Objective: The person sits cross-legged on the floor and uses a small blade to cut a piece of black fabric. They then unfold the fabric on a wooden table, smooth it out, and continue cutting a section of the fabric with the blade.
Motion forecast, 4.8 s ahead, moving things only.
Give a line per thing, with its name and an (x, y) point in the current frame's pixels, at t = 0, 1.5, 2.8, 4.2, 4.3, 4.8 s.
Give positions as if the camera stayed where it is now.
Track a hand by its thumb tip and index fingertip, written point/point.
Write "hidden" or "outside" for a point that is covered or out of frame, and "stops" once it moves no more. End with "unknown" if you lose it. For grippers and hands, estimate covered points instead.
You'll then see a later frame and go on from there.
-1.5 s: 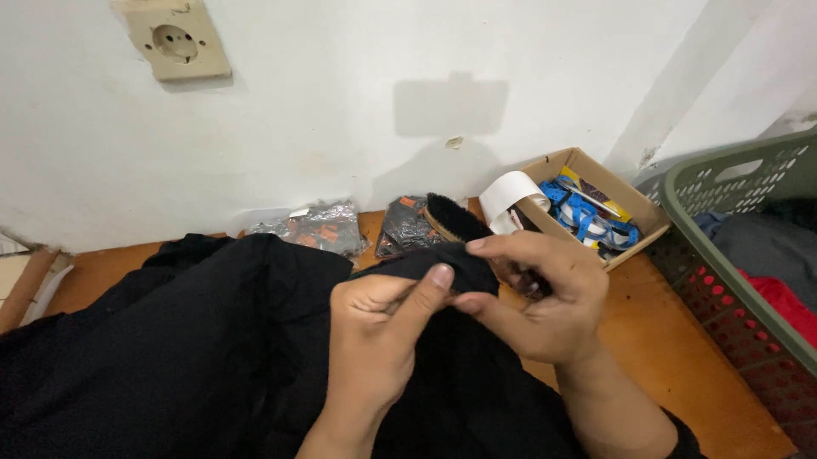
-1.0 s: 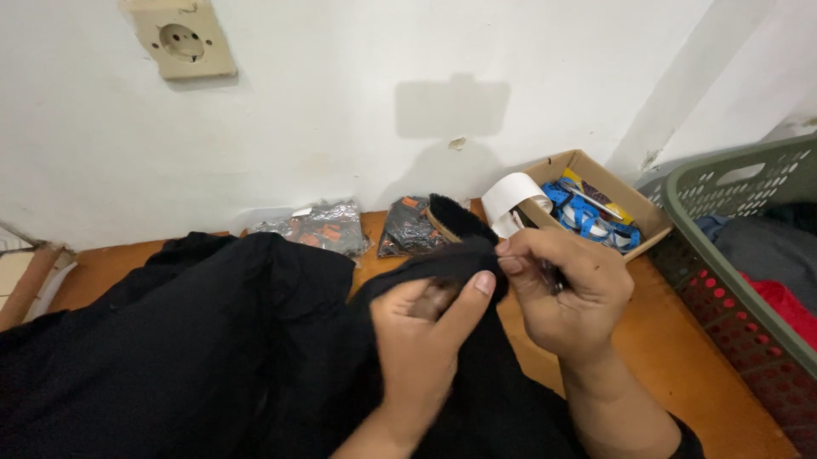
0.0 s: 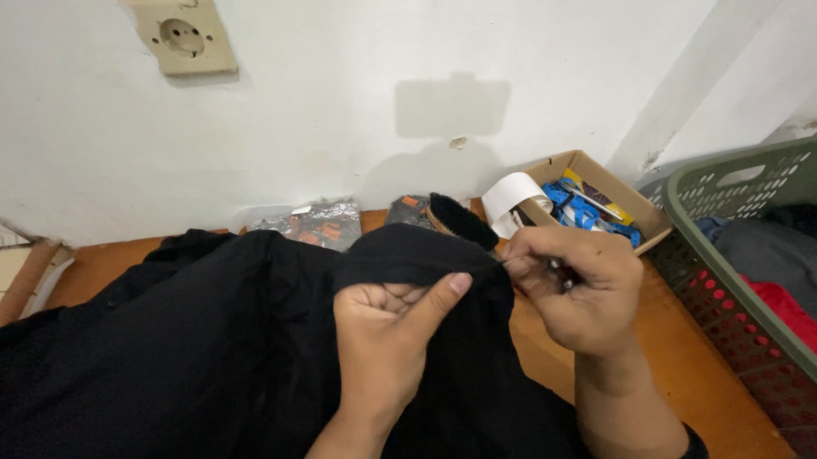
small black thread snips: (560, 273) (498, 273) (498, 273) (488, 275) stops
right hand: (510, 260)/(509, 261) (497, 279)/(488, 248) (496, 282)/(485, 248) (489, 279)/(473, 251) stops

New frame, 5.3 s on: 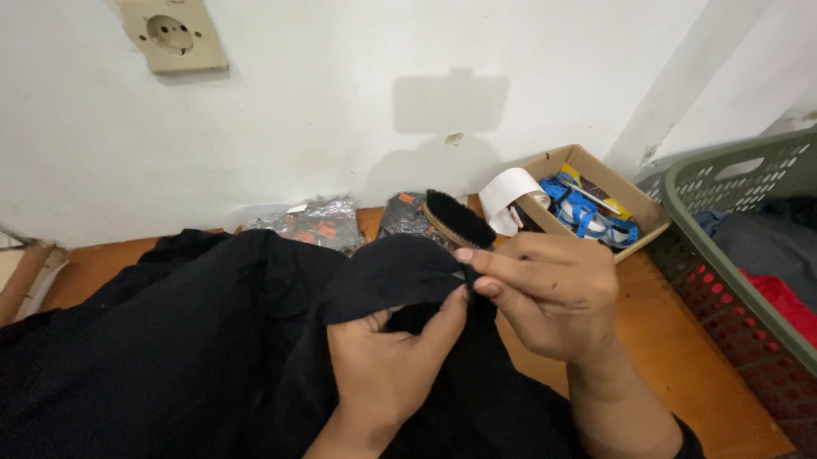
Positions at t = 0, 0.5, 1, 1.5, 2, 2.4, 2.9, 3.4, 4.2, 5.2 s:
small black thread snips: (479, 273) (526, 276) (541, 255) (576, 237) (556, 246) (543, 269) (537, 231) (494, 279) (498, 262) (491, 257)
left hand: (461, 284)/(462, 274) (465, 288)/(464, 287) (481, 313)/(460, 304) (468, 298)/(459, 304) (465, 292)/(463, 292) (477, 299)/(471, 285) (454, 274)/(459, 269) (427, 256)/(437, 265) (435, 258)/(440, 282) (439, 259)/(446, 273)
right hand: (478, 276)/(464, 250) (465, 301)/(467, 252) (509, 240)/(501, 256) (528, 224)/(515, 233) (502, 239)/(489, 246) (475, 268)/(481, 257) (551, 230)/(513, 221) (484, 283)/(487, 273) (478, 259)/(478, 265) (482, 252)/(482, 264)

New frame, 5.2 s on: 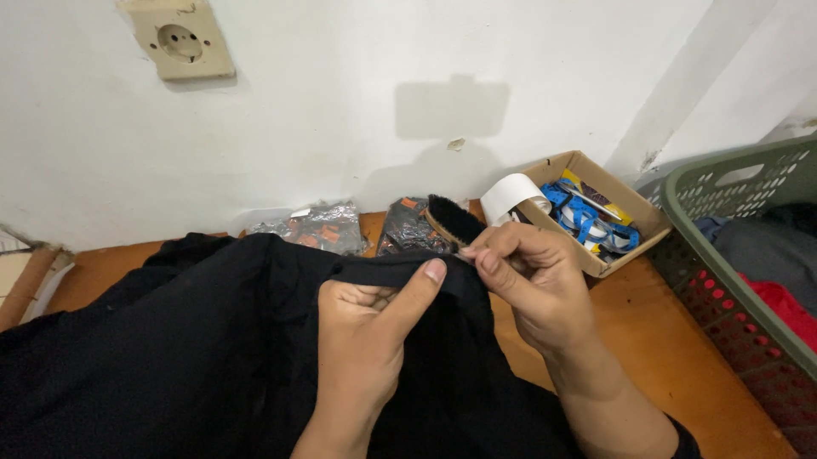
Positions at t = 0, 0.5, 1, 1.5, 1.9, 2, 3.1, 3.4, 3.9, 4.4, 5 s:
small black thread snips: (492, 261) (518, 263) (494, 267) (492, 268) (490, 270) (490, 270) (486, 273) (486, 273) (487, 275) (490, 275) (502, 264)
left hand: (440, 263)/(448, 276) (449, 276)/(448, 258) (455, 281)/(454, 259) (453, 282)/(452, 264) (457, 285)/(459, 266) (455, 284)/(456, 267) (463, 286)/(466, 273) (464, 287)/(467, 272) (471, 290)/(474, 287) (470, 291)/(471, 304) (455, 282)/(466, 279)
right hand: (483, 256)/(483, 268) (502, 255)/(503, 256) (477, 267)/(484, 264) (475, 267)/(487, 273) (471, 267)/(481, 272) (470, 266)/(484, 273) (467, 273)/(475, 273) (468, 272)/(480, 280) (470, 274)/(479, 284) (474, 275)/(482, 289) (485, 260)/(494, 278)

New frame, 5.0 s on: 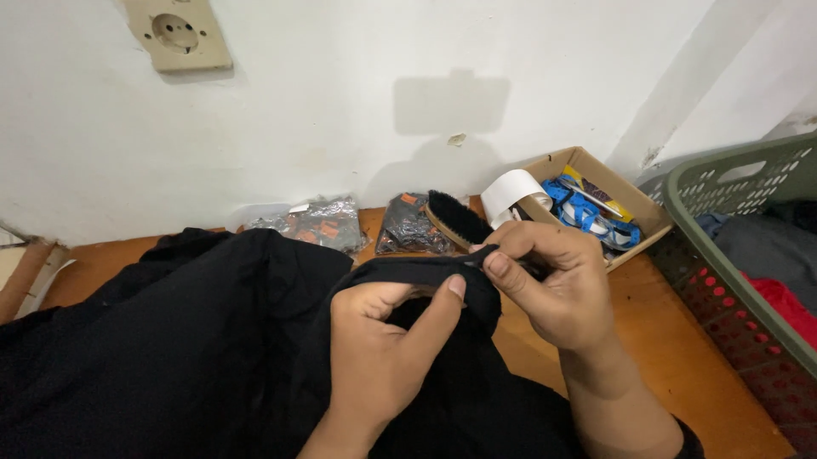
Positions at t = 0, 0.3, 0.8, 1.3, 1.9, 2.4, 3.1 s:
left hand: (457, 280)/(468, 276) (456, 281)/(467, 270) (456, 280)/(466, 281) (459, 283)/(470, 285) (462, 286)/(474, 281) (463, 291)/(474, 291) (464, 294)/(471, 306)
right hand: (487, 257)/(496, 276) (485, 262)/(501, 278) (478, 266)/(482, 274) (477, 268)/(483, 275) (478, 271)/(487, 281) (483, 269)/(495, 282) (477, 272)/(489, 285)

